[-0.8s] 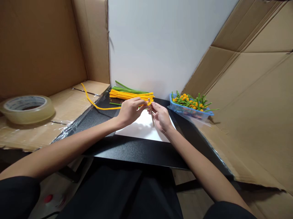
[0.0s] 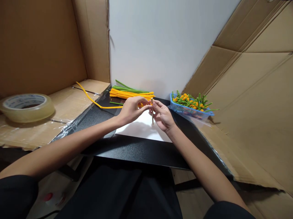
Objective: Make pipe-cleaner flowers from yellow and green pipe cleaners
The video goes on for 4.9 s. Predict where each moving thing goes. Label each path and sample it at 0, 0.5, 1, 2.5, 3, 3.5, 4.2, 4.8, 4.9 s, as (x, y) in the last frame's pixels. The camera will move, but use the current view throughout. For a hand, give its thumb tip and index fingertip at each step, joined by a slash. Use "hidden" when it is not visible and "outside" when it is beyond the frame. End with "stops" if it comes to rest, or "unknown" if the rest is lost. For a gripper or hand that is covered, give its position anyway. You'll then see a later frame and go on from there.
yellow pipe cleaner: (109, 108) (109, 107) (109, 109) (109, 99) (109, 97) (108, 100) (107, 98) (108, 99) (108, 101)
thin wooden stick: (152, 113) (152, 113) (153, 113) (135, 99) (132, 104) (131, 102) (130, 105) (133, 105) (133, 106)
left hand: (153, 107)/(150, 105) (152, 105)/(150, 102) (153, 104)/(150, 101) (148, 106)/(145, 107) (148, 108)/(145, 107) (144, 106)/(143, 109) (145, 107)/(143, 108) (146, 108)/(141, 108) (147, 108)/(142, 108)
right hand: (152, 103)/(152, 101) (152, 102)/(152, 101) (152, 102)/(151, 103) (149, 104)/(149, 105) (149, 105)/(151, 103) (147, 106)/(147, 108) (148, 108)/(147, 109) (148, 108)/(145, 109) (148, 109)/(145, 109)

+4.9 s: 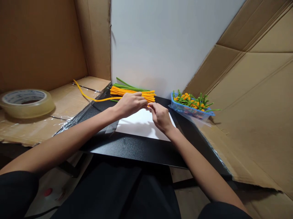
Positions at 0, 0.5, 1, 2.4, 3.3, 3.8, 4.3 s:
yellow pipe cleaner: (109, 99) (109, 106) (103, 110) (105, 107) (113, 101) (111, 99) (115, 103)
thin wooden stick: (134, 105) (134, 108) (129, 110) (134, 113) (141, 99) (135, 112) (143, 99)
left hand: (148, 107)/(143, 106) (151, 106)/(146, 109) (155, 102)/(145, 109) (148, 106)/(146, 106) (150, 103)/(147, 106) stops
right hand: (149, 107)/(145, 108) (149, 109)/(145, 108) (151, 109)/(147, 108) (151, 110)/(147, 109) (156, 103)/(154, 103) (154, 107)/(153, 106) (158, 101)/(157, 101)

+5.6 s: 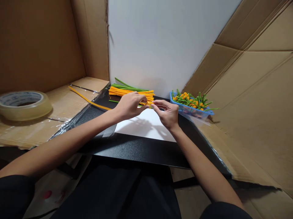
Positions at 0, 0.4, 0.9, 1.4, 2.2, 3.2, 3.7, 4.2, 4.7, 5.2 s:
yellow pipe cleaner: (108, 109) (109, 107) (110, 107) (109, 108) (111, 101) (113, 102) (113, 105) (113, 107) (114, 101) (114, 105)
thin wooden stick: (138, 105) (135, 101) (133, 101) (133, 102) (132, 100) (133, 102) (132, 104) (131, 106) (142, 92) (138, 96)
left hand: (147, 104)/(145, 102) (147, 102)/(146, 103) (147, 104)/(147, 104) (145, 105)/(145, 108) (147, 105)/(144, 108) (146, 109)/(143, 110) (143, 108)/(144, 108) (143, 109)/(148, 101) (147, 106)/(148, 101) (148, 104)/(146, 107)
right hand: (152, 104)/(151, 104) (150, 105)/(150, 103) (151, 106)/(149, 104) (150, 108)/(146, 106) (147, 106)/(145, 112) (147, 110)/(147, 111) (144, 110)/(146, 109) (143, 112)/(144, 108) (152, 102)/(154, 102) (150, 103)/(150, 101)

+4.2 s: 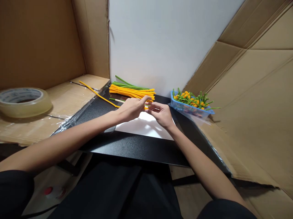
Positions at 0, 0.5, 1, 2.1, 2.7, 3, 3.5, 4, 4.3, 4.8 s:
yellow pipe cleaner: (114, 105) (115, 99) (115, 102) (117, 89) (108, 102) (115, 103) (112, 92) (116, 107) (105, 99) (115, 101)
thin wooden stick: (132, 104) (144, 90) (139, 94) (138, 106) (135, 97) (140, 92) (137, 110) (138, 95) (140, 101) (138, 99)
left hand: (143, 108)/(149, 100) (148, 105)/(149, 99) (149, 102)/(147, 105) (147, 104)/(143, 106) (148, 102)/(145, 107) (146, 103)/(145, 107) (144, 107)/(144, 109) (150, 104)/(148, 111) (145, 104)/(142, 107) (150, 103)/(146, 110)
right hand: (144, 110)/(144, 106) (153, 101)/(155, 100) (151, 101)/(151, 99) (148, 109)/(144, 108) (149, 107)/(147, 104) (153, 102)/(151, 99) (150, 109)/(145, 110) (153, 103)/(151, 101) stops

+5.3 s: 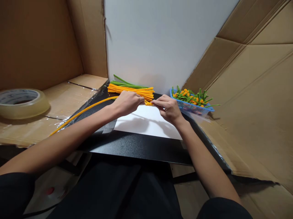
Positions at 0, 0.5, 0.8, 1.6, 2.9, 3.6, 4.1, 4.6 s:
yellow pipe cleaner: (104, 100) (117, 105) (115, 98) (117, 107) (147, 103) (147, 103) (150, 99) (146, 102)
thin wooden stick: (137, 103) (137, 95) (139, 100) (141, 102) (138, 103) (140, 104) (141, 99) (140, 102)
left hand: (141, 102)/(140, 105) (148, 101)/(146, 107) (143, 103)/(139, 106) (145, 103)/(141, 108) (148, 99)/(141, 106) (142, 98)/(141, 101) (147, 98)/(143, 105) (143, 98)/(139, 102)
right hand: (154, 104)/(149, 105) (155, 98)/(152, 98) (154, 102)/(149, 104) (156, 101)/(151, 103) (154, 103)/(152, 101) (156, 103)/(151, 103) (157, 99)/(156, 98) (157, 102)/(151, 103)

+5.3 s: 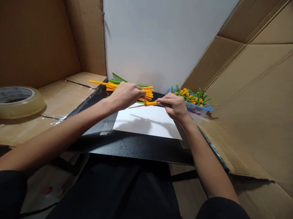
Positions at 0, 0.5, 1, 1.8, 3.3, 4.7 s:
yellow pipe cleaner: (147, 103) (154, 99) (155, 96) (158, 92) (152, 105) (155, 90)
thin wooden stick: (143, 105) (147, 99) (148, 95) (152, 91) (149, 106) (151, 88)
left hand: (142, 96)/(142, 99) (143, 102)/(144, 105) (143, 103)/(140, 105) unknown
right hand: (159, 102)/(156, 103) (163, 98)/(160, 100) (165, 95)/(162, 96) (168, 94)/(165, 94) (164, 103)/(162, 102) (167, 92)/(164, 92)

